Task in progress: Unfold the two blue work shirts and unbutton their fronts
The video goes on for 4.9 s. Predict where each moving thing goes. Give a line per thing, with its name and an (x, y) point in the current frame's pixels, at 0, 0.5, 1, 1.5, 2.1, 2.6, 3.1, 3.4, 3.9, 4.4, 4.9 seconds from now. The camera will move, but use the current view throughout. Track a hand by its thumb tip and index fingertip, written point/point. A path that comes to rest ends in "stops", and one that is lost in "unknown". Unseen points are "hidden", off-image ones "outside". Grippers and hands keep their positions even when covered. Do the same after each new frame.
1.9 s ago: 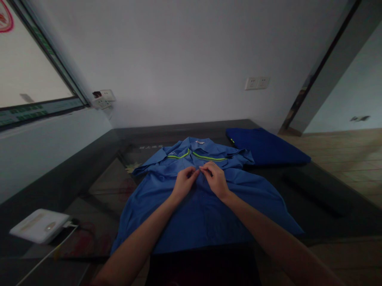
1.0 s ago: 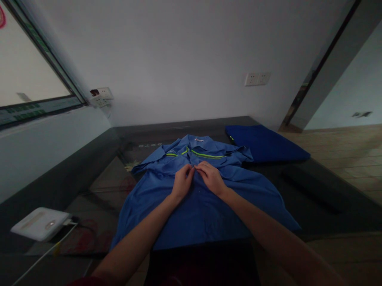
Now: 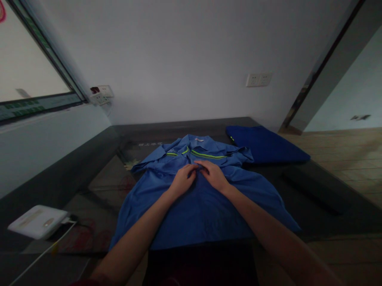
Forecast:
left hand: (195, 173)/(201, 169) (192, 177)/(192, 167) (204, 180)/(198, 187) (194, 169)/(190, 176) (199, 169)/(194, 175) (198, 166)/(194, 173) (198, 166)/(195, 173) (198, 167)/(195, 173) (202, 168)/(193, 175) (202, 171)/(197, 172) (203, 171)/(198, 178)
right hand: (201, 170)/(194, 162) (213, 158)/(209, 154) (215, 155)/(210, 153) (210, 158)/(208, 155) (202, 162)/(202, 169) (199, 166)/(198, 165) (199, 165)/(201, 166) stops

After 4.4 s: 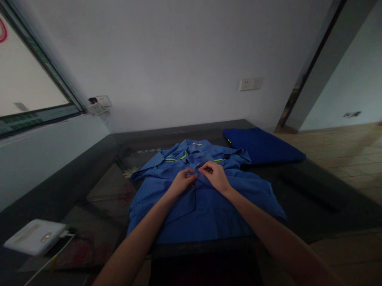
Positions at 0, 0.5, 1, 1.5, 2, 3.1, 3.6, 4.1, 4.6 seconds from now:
left hand: (201, 176)/(196, 176) (201, 175)/(197, 183) (199, 175)/(196, 183) (194, 173)/(193, 179) (194, 174)/(194, 179) (202, 177)/(200, 181) (205, 184)/(203, 185) (199, 174)/(196, 178) (198, 171)/(195, 175)
right hand: (200, 170)/(201, 172) (199, 170)/(202, 172) (200, 169)/(201, 172) (199, 173)/(191, 171) (199, 175)/(188, 167) (217, 153)/(219, 154) (212, 158)/(213, 158) (203, 164)/(204, 168) (197, 173)/(198, 170)

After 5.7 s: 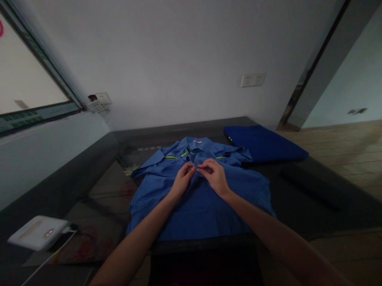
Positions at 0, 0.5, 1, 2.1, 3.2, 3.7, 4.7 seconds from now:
left hand: (197, 168)/(195, 168) (200, 170)/(194, 177) (201, 171)/(198, 177) (203, 172)/(199, 182) (201, 173)/(200, 179) (200, 173)/(194, 181) (193, 168)/(195, 172)
right hand: (197, 168)/(198, 168) (197, 168)/(200, 170) (198, 169)/(201, 169) (198, 169)/(202, 170) (198, 169)/(201, 170) (198, 168)/(200, 171) (195, 177)/(189, 164)

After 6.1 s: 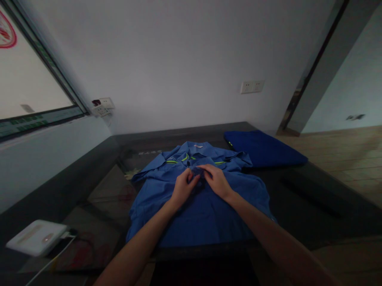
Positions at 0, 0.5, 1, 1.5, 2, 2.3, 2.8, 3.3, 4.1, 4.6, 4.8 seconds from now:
light blue work shirt: (199, 195) (200, 192) (198, 198) (198, 200) (186, 196) (128, 168) (102, 162) (112, 179) (126, 172) (119, 173) (116, 174)
left hand: (198, 176)/(191, 180) (153, 153)/(153, 150) (117, 160)/(116, 152) (169, 179)/(164, 169) (147, 165)/(149, 161) (96, 123)/(90, 120) (108, 119)/(95, 115) (115, 180)/(101, 174) (123, 169)/(120, 163) unknown
right hand: (206, 171)/(196, 167) (291, 147)/(295, 144) unknown

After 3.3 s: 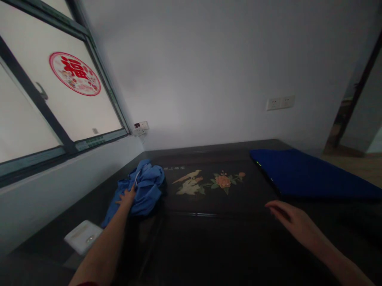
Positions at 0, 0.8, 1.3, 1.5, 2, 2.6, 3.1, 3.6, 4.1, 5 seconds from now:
light blue work shirt: (140, 191) (152, 185) (147, 186) stops
dark royal blue work shirt: (307, 175) (307, 175) (307, 175) (307, 175) (307, 175) (303, 173) (299, 173) (240, 185) (220, 201) (217, 184)
left hand: (142, 192)/(133, 186) (150, 182)/(148, 177) unknown
right hand: (270, 210)/(265, 206) (270, 211)/(263, 209) (265, 210)/(259, 209) (258, 204)/(253, 203) (274, 183)/(273, 177) (282, 182)/(280, 177) (273, 182)/(269, 177) (226, 206)/(219, 198) (225, 234)/(228, 233) (246, 183)/(241, 189)

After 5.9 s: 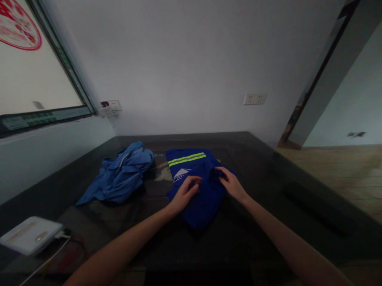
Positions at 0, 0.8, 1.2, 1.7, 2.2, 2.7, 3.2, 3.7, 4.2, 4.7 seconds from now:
dark royal blue work shirt: (198, 183) (195, 185) (201, 191) (206, 222) (209, 214) (201, 197) (201, 205) stops
right hand: (220, 178)/(213, 170) (224, 178)/(220, 172) (317, 188)/(316, 180) (271, 189)/(269, 184) (217, 173)/(217, 167) (257, 152)/(255, 150) (258, 165)/(256, 163) (229, 181)/(226, 176) (225, 182)/(222, 176) (224, 183)/(221, 179)

